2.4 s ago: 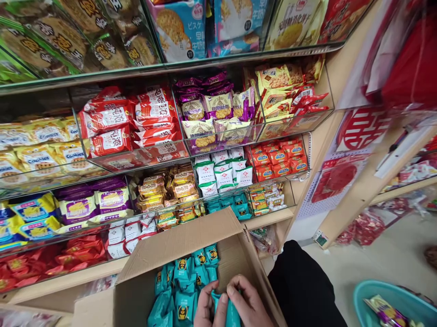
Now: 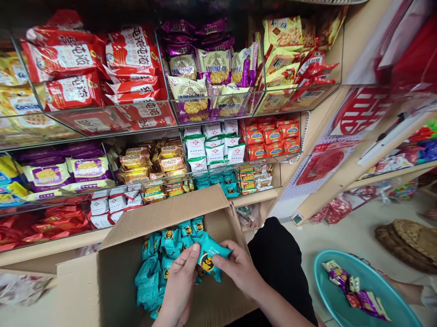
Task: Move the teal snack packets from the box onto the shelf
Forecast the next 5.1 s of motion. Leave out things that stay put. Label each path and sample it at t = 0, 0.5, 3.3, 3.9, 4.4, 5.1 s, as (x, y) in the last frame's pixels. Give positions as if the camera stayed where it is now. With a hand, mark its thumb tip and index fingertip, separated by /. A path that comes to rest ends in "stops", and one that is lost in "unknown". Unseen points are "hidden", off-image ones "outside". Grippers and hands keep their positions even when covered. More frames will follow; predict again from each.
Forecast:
teal snack packet: (210, 256) (245, 193) hidden hidden hidden hidden
open cardboard box: (169, 271) (174, 262) (167, 255) (172, 266) (171, 263) (163, 276)
left hand: (201, 247)/(208, 246) (179, 210)/(178, 206) (176, 213)/(178, 214) (169, 277)/(170, 256) (151, 274)/(150, 260) (187, 257)/(184, 246)
right hand: (214, 258)/(218, 259) (247, 194)/(250, 189) (222, 176)/(222, 176) (244, 241)/(244, 249) (242, 240)/(243, 245) (196, 255)/(199, 260)

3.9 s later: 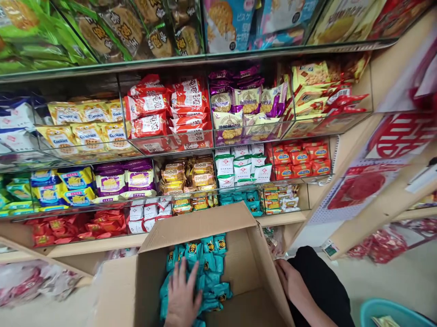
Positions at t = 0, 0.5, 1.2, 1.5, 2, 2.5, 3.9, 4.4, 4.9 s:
teal snack packet: hidden hidden (229, 288) (230, 280) (237, 277) (250, 266) hidden hidden hidden
open cardboard box: (203, 277) (201, 275) (208, 281) (208, 281) (208, 281) (208, 281) (209, 269) (207, 263) (206, 272)
left hand: (195, 290)/(196, 268) (177, 284)/(176, 270) (221, 270)/(215, 258) (228, 277)/(230, 275) (230, 272)/(228, 287) (242, 252)/(238, 273) (213, 217)/(211, 222) stops
right hand: (274, 264)/(274, 274) (270, 262)/(271, 270) (229, 269)/(229, 276) (238, 260)/(236, 274) (248, 255)/(252, 271) (260, 242)/(265, 260) unknown

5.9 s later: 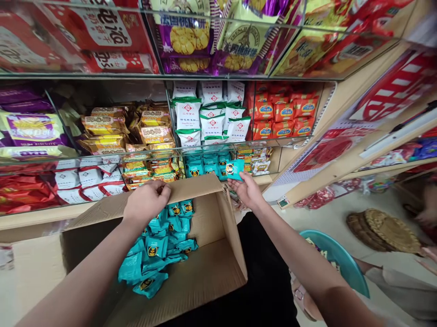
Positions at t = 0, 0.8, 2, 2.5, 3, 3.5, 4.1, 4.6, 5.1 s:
teal snack packet: (231, 169) (212, 223) hidden hidden hidden hidden hidden hidden hidden
open cardboard box: (152, 252) (145, 267) (157, 248) (157, 248) (155, 248) (153, 241) stops
left hand: (167, 186)/(166, 189) (210, 219)/(205, 208) (170, 206)/(173, 187) (170, 207)/(173, 187) (168, 207)/(172, 186) stops
right hand: (240, 173)/(239, 172) (223, 224)/(221, 221) unknown

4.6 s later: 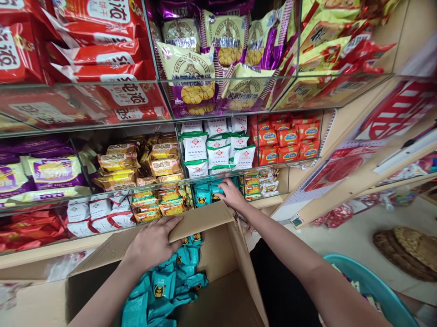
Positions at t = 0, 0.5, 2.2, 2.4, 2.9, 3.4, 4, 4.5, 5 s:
teal snack packet: hidden hidden hidden (195, 243) (197, 306) (210, 306) (220, 306) (233, 302) (257, 248)
open cardboard box: (164, 284) (163, 283) outside outside outside stops
left hand: (178, 239)/(182, 216) (178, 239)/(181, 217) (182, 243)/(183, 219) (179, 245)/(180, 221) (191, 292)/(193, 281) (188, 289)/(197, 263) (193, 283)/(203, 262) (211, 276)/(220, 263) (210, 261)/(212, 242)

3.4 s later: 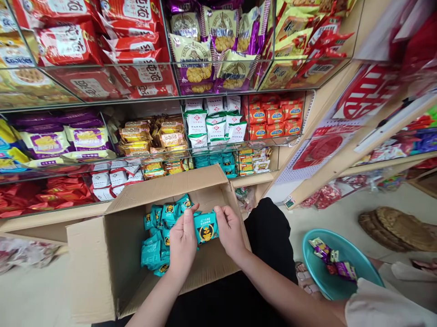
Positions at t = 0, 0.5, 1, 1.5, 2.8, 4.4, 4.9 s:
teal snack packet: (206, 227) (212, 226) (221, 221) (241, 195) hidden hidden hidden
open cardboard box: (171, 241) (171, 241) (171, 241) (171, 241) (175, 229) (175, 220) (176, 222)
left hand: (190, 212)/(197, 205) (194, 209)/(201, 205) (206, 202)/(214, 203) (206, 195)/(208, 190) (177, 182)/(175, 189) stops
right hand: (218, 209)/(218, 221) (230, 206)/(227, 217) (235, 203)/(231, 212) (250, 196)/(254, 195) (221, 150)/(222, 152) unknown

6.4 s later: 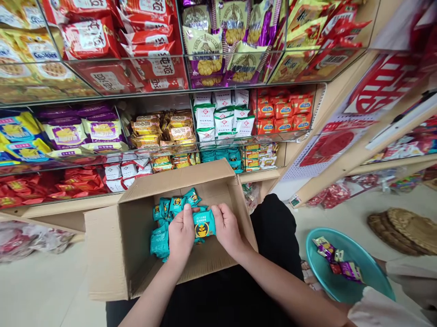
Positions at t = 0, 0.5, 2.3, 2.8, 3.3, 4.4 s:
open cardboard box: (181, 230) (181, 230) (186, 215) (190, 221) (186, 223) (180, 208)
left hand: (190, 206)/(198, 211) (193, 201)/(194, 197) (171, 178)/(171, 185) (172, 179)/(171, 184) (171, 178)/(170, 184) (173, 204)/(170, 198)
right hand: (214, 207)/(213, 217) (224, 202)/(223, 213) unknown

